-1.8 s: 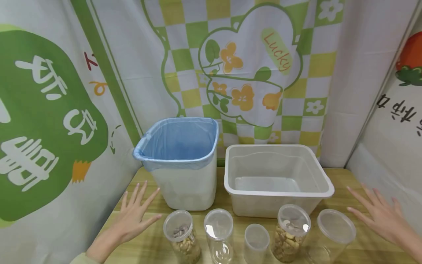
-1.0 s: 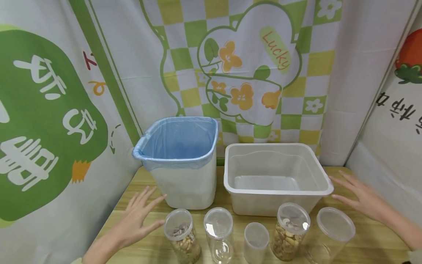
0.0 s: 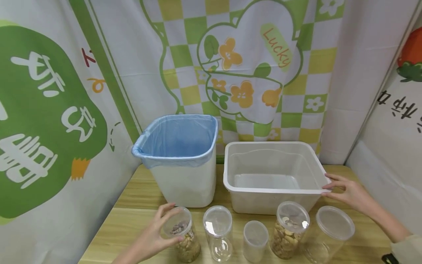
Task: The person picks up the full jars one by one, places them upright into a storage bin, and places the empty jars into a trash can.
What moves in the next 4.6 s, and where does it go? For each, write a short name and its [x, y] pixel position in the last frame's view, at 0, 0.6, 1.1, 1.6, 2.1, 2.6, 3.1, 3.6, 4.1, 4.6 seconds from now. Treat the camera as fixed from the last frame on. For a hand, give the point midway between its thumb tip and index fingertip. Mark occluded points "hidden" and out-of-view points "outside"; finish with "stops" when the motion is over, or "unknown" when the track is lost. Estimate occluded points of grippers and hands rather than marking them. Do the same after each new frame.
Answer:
slim clear jar of nuts: [182, 235] [183, 234] [180, 218] [176, 198] [180, 172] [205, 160] [235, 156] [247, 156] [247, 163] [247, 170]
left hand: [179, 221] [180, 220] [176, 200] [172, 181] [177, 152] [203, 137] [236, 135] [248, 136] [250, 145] [248, 158]

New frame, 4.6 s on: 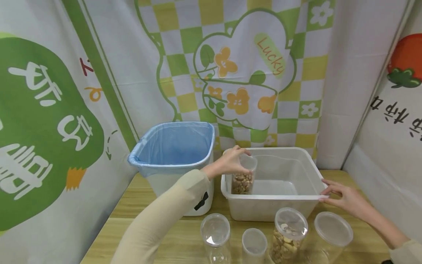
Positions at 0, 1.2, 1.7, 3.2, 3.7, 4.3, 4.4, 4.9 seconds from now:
left hand: [245, 164] [242, 177] [244, 169] [277, 219] [285, 223] stops

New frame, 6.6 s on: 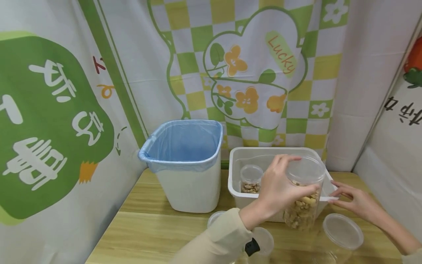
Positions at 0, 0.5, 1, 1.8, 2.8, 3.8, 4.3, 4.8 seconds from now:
wide clear jar of nuts: [303, 194] [299, 172] [293, 162] [285, 173] [283, 182] stops
left hand: [301, 171] [298, 151] [290, 142] [283, 158] [281, 176] [280, 179] [283, 166] [269, 158]

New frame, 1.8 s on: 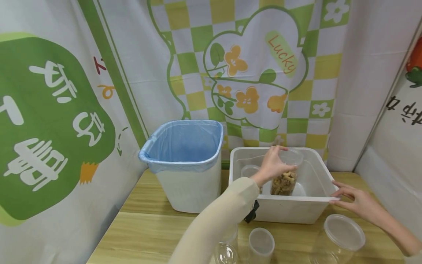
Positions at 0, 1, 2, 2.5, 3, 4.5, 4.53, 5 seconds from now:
wide clear jar of nuts: [286, 174] [283, 183] stops
left hand: [284, 158] [282, 176] [281, 179] [284, 166] [270, 159] [167, 160] [166, 160] [160, 163]
right hand: [322, 199] [322, 199] [322, 196] [322, 193] [320, 204] [332, 225] [332, 225] [328, 231]

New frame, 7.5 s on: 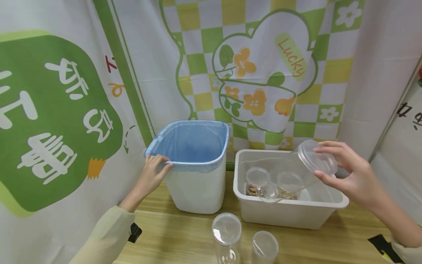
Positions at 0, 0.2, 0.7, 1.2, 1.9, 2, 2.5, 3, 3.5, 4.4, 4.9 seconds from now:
large empty clear jar: [297, 172] [288, 156] [263, 129] [236, 120] [209, 133] [208, 135] [202, 141] hidden hidden hidden hidden
right hand: [308, 162] [300, 147] [275, 119] [242, 109] [207, 118] [206, 120] [198, 130] [197, 137] [205, 154] [232, 193] [246, 221]

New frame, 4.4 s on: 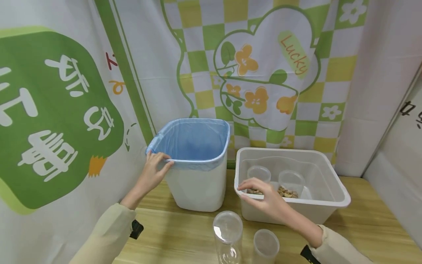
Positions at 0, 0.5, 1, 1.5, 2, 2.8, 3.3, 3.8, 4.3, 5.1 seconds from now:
small empty frosted jar: [265, 249] [265, 249] [265, 249] [265, 249] [265, 248] [266, 245] [268, 232] [265, 217] [263, 204] [254, 178]
right hand: [233, 192] [247, 220] [256, 235] [260, 243] [260, 248] [261, 242] [263, 226] [263, 213] [262, 201] [255, 172]

